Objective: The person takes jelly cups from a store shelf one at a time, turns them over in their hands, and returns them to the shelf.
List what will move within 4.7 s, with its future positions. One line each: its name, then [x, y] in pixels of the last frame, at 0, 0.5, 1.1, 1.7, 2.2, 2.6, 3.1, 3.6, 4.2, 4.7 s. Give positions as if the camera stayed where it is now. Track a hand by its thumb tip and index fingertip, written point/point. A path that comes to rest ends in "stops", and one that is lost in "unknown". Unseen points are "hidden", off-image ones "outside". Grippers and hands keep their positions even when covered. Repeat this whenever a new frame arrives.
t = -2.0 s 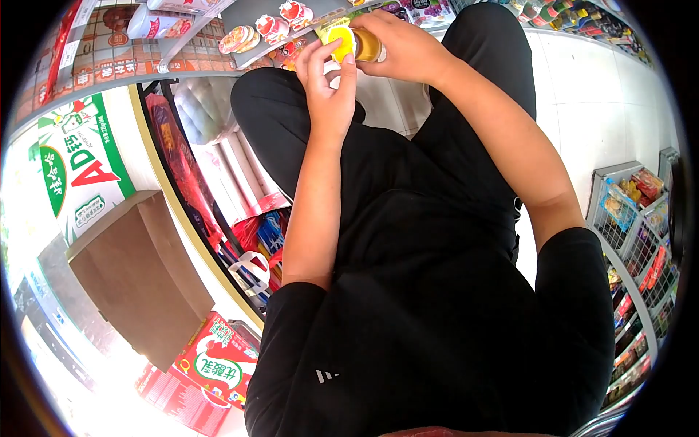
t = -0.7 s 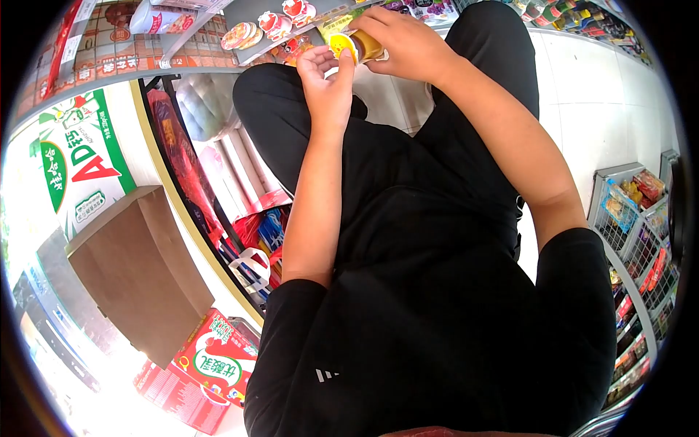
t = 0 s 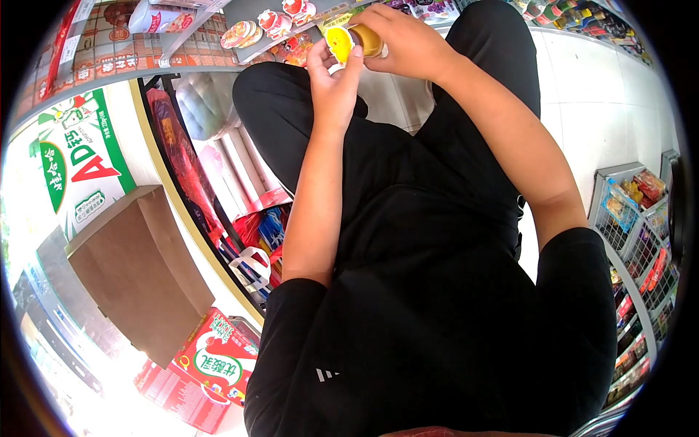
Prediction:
yellow jelly cup: [355, 43] [352, 39] [346, 47] [346, 51] [346, 55] [346, 52] [335, 49] [343, 38] [351, 36] [338, 47]
left hand: [359, 51]/[330, 40] [364, 52]/[328, 29] [347, 49]/[327, 28] [343, 51]/[333, 30] [349, 53]/[337, 36] [351, 57]/[333, 38] [309, 49]/[311, 32] [312, 47]/[317, 33] [329, 45]/[317, 32] [324, 49]/[298, 37]
right hand: [367, 60]/[356, 22] [363, 64]/[354, 21] [357, 74]/[351, 38] [355, 77]/[347, 45] [359, 85]/[349, 42] [358, 84]/[347, 36] [353, 84]/[346, 28] [359, 66]/[353, 17] [365, 62]/[359, 17] [360, 78]/[354, 27]

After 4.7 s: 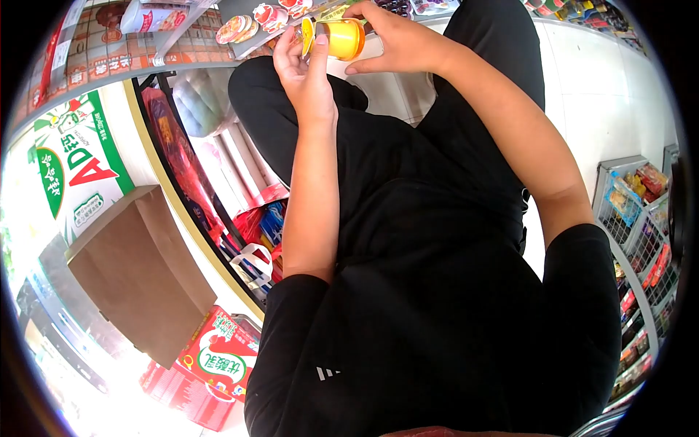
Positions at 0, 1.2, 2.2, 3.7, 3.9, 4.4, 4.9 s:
yellow jelly cup: [335, 38] [352, 32] [338, 27] [334, 28] [334, 28] [353, 24] [356, 21]
left hand: [321, 40]/[293, 29] [341, 41]/[317, 25] [308, 39]/[334, 28] [307, 44]/[335, 34] [306, 44]/[334, 33] [320, 39]/[344, 30] [326, 42]/[365, 36]
right hand: [358, 69]/[352, 17] [356, 38]/[344, 5] [351, 24]/[334, 4] [358, 29]/[337, 5] [352, 35]/[339, 1] [351, 54]/[343, 2] [350, 49]/outside

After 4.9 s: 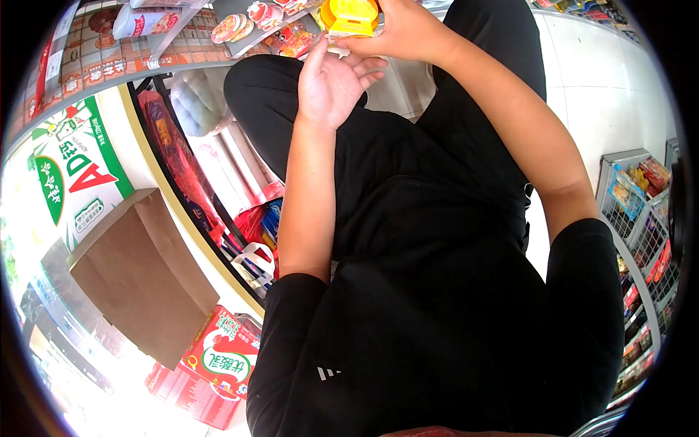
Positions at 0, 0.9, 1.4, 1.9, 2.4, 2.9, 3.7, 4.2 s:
yellow jelly cup: [349, 16] [344, 25] [338, 34] [345, 34] [342, 40] outside outside outside
left hand: [320, 38]/[360, 31] [315, 35]/[335, 23] [356, 40]/[301, 25] [366, 46]/[317, 25] [354, 39]/[327, 33] outside outside outside
right hand: [344, 45]/outside [347, 56]/[333, 2] [357, 57]/[346, 13] [358, 60]/[346, 21] [371, 56]/[360, 11] [396, 44]/[386, 20] [391, 27]/[379, 8] [372, 28]/[364, 14]

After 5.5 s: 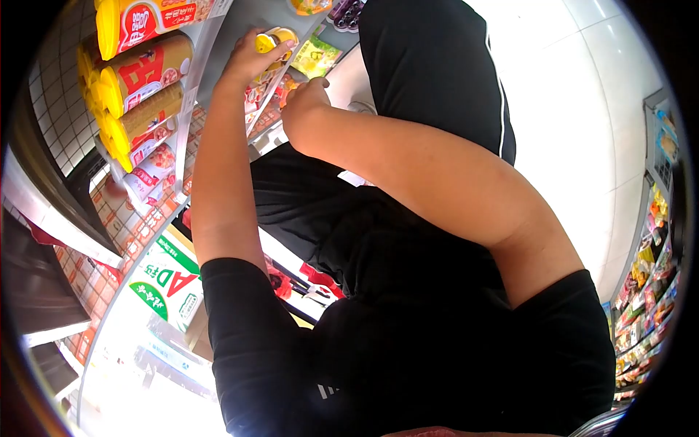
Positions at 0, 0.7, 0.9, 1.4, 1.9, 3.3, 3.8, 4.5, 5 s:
red and white jelly cup: [247, 92] [247, 92] [247, 92] [247, 92] [247, 92] [247, 92] [245, 93] [235, 107] [218, 135]
left hand: [290, 44]/[261, 31] [250, 45]/[233, 38] [266, 132]/[256, 108] [275, 227]/[277, 201] [271, 232]/[271, 212] [263, 224]/[260, 217] [260, 223]/[257, 218] [263, 221]/[259, 212] [262, 221]/[261, 209]
right hand: [311, 139]/[299, 114] [312, 139]/[301, 116] [311, 128]/[302, 107] [308, 116]/[304, 102] [315, 147]/[311, 120] [246, 108]/[223, 101] [249, 104]/[227, 92] [243, 119]/[219, 110] [207, 153]/[211, 149]

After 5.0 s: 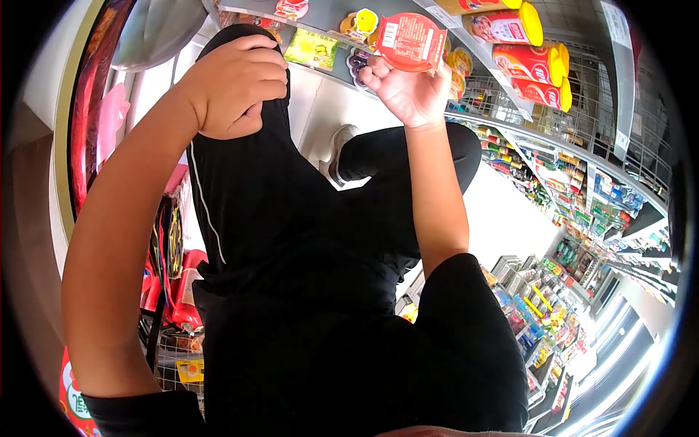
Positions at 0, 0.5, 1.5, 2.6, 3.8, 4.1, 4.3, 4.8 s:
red and white jelly cup: [411, 43] [425, 51] [384, 64] [399, 157] [391, 123] [394, 124] [396, 126] [401, 134]
left hand: [245, 103]/[272, 94] [259, 105]/[282, 93] [275, 124]/[298, 112] [412, 166]/[411, 138] [391, 112]/[391, 105] [391, 112]/[397, 125] [395, 121]/[399, 126] [405, 169]/[405, 117]
right hand: [443, 58]/[399, 31] [463, 68]/[417, 39] [395, 102]/[426, 60] [407, 203]/[447, 178] [440, 144]/[423, 129] [442, 147]/[428, 128] [440, 147]/[432, 127] [434, 164]/[429, 130]

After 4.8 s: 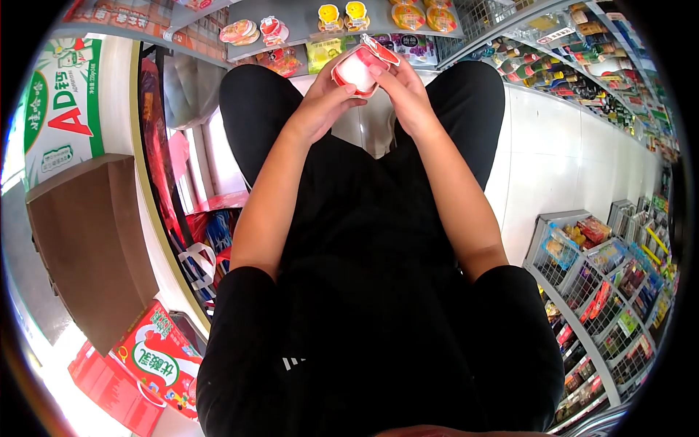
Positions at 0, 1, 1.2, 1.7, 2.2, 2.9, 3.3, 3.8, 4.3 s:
red and white jelly cup: [363, 68] [364, 74] [365, 74] [367, 76] [366, 79] [364, 81] [368, 79] [377, 72] [377, 69]
left hand: [356, 84]/[353, 54] [360, 95]/[355, 58] [361, 95]/[358, 59] [366, 96]/[361, 62] [364, 98]/[364, 66] [360, 100]/[363, 67] [364, 101]/[362, 68] [353, 142]/[351, 121] [355, 140]/[351, 121]
right hand: [375, 67]/[371, 50] [373, 73]/[369, 55] [378, 69]/[370, 56] [382, 66]/[368, 59] [377, 71]/[365, 59] [376, 71]/[364, 58] [380, 67]/[368, 57] [394, 57]/[379, 50] [390, 63]/[380, 49]

